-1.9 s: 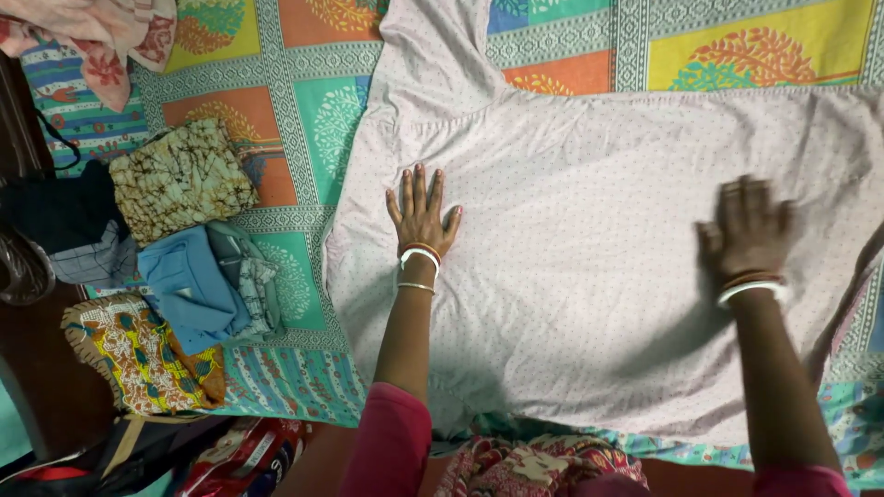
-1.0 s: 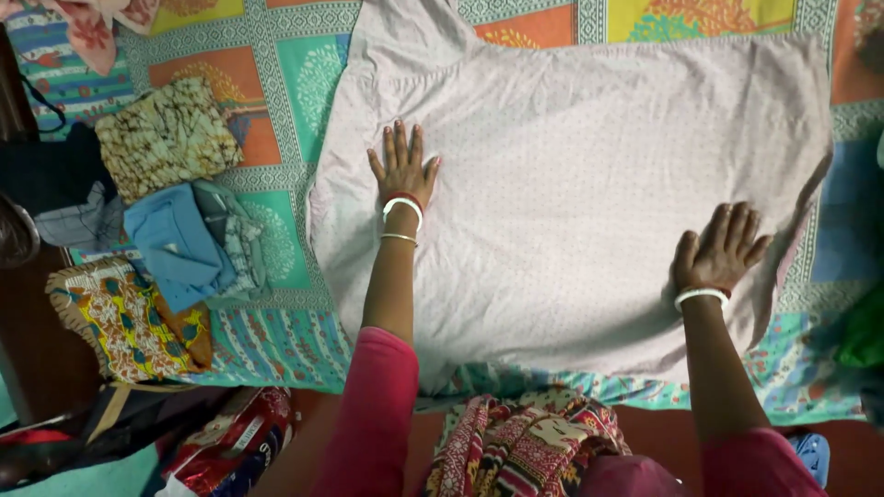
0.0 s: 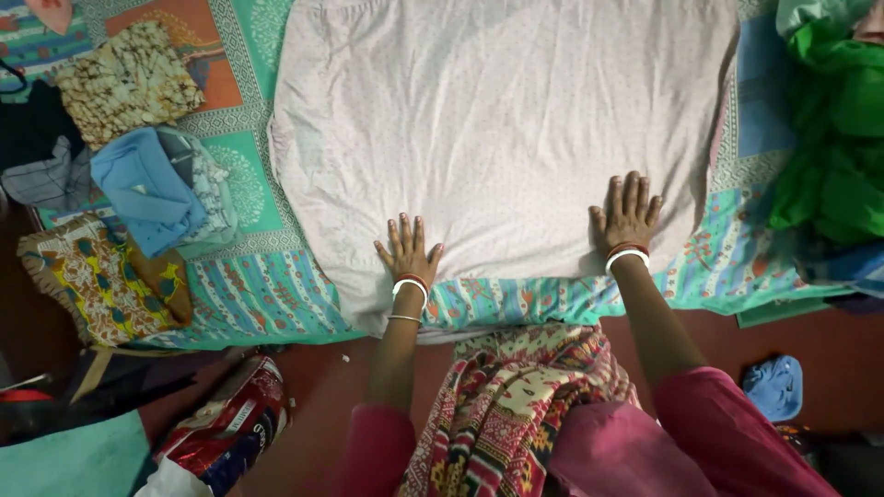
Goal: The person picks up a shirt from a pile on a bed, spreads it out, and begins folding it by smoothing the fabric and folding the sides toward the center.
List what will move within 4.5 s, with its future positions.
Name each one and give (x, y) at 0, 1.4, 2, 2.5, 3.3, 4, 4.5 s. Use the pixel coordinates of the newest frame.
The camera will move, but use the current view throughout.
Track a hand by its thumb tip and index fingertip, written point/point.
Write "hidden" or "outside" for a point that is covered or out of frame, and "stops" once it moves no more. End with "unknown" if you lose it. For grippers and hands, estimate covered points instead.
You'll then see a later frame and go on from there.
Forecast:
left hand: (441, 246)/(417, 217) (488, 281)/(484, 239) (505, 246)/(493, 202) (501, 162)/(469, 134) (494, 150)/(479, 120) stops
right hand: (589, 209)/(611, 177) (653, 253)/(671, 246) (581, 202)/(588, 167) (706, 138)/(752, 108) (692, 23)/outside (622, 18)/outside (639, 153)/(680, 127)

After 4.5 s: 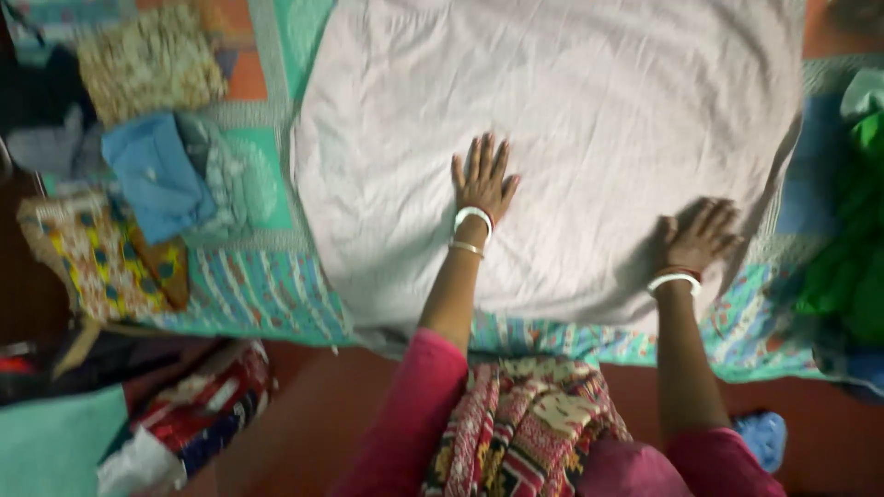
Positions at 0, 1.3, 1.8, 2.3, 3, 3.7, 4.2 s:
pale pink dotted long-sleeved shirt: (539, 145) (515, 133) (536, 147) (557, 136) (568, 96) (567, 79) (562, 76)
left hand: (516, 182)/(504, 146) (380, 308)/(381, 301) (389, 303)/(396, 296) (339, 216)/(355, 213) (409, 110)/(411, 118) (392, 92)/(365, 57) (342, 91)/(339, 94)
right hand: (665, 217)/(712, 199) (673, 267)/(689, 272) (673, 277)/(685, 271) (713, 251)/(721, 254) (728, 191)/(721, 197) (692, 186)/(709, 174) (729, 182)/(729, 176)

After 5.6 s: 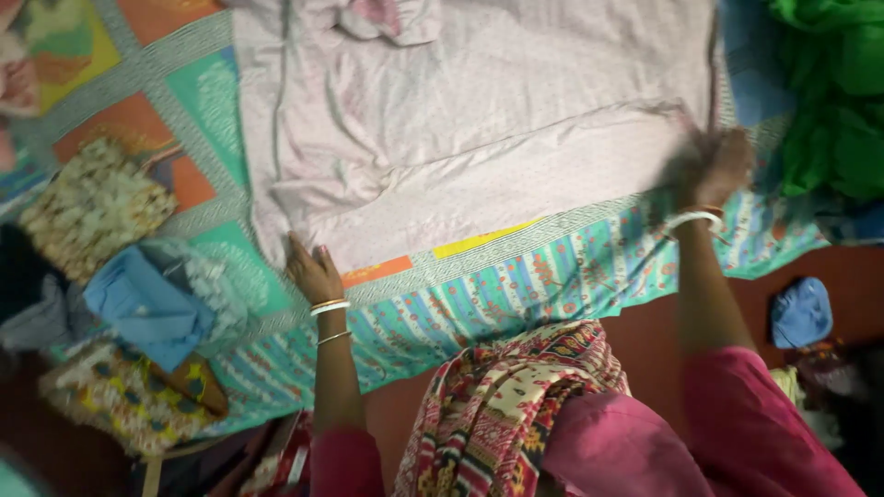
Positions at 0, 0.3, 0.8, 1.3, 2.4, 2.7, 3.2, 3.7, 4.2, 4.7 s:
pale pink dotted long-sleeved shirt: (483, 90) (466, 91) (440, 91) (440, 91) (415, 73) (403, 62) (455, 77) (476, 89) (459, 82) (456, 84)
left hand: (324, 245)/(287, 232) (313, 253)/(286, 245) (355, 237)/(329, 220) (364, 194)/(321, 192) (361, 191)/(325, 193) (363, 194)/(324, 195) (362, 195)/(324, 195) (362, 196)/(324, 197) (360, 193)/(322, 192) (340, 171)/(363, 172)
right hand: (697, 143)/(729, 119) (711, 147)/(740, 126) (604, 131)/(616, 106) (533, 142)/(541, 103) outside outside outside outside outside (712, 5)/outside

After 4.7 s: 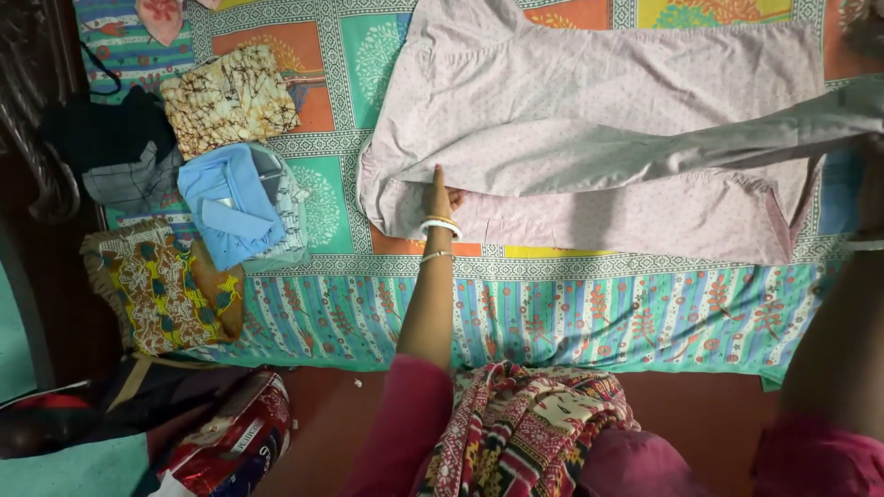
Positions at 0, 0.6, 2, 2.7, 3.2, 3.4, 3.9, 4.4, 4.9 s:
pale pink dotted long-sleeved shirt: (587, 131) (609, 146) (607, 140) (611, 143) (613, 147) stops
left hand: (432, 166)/(448, 175) (425, 199)/(435, 194) (394, 196)/(381, 192) (416, 193)/(403, 187) (401, 202)/(399, 176) (411, 208)/(416, 201) (527, 209)/(535, 180) (534, 207)/(526, 161) (540, 205)/(534, 164)
right hand: (837, 152)/(839, 147) (761, 241)/(766, 239) (739, 241)/(754, 241) (745, 247)/(761, 254) (740, 252)/(759, 251) (737, 253)/(757, 253) (675, 219)/(689, 199) (674, 226)/(703, 198) (692, 218)/(725, 198)

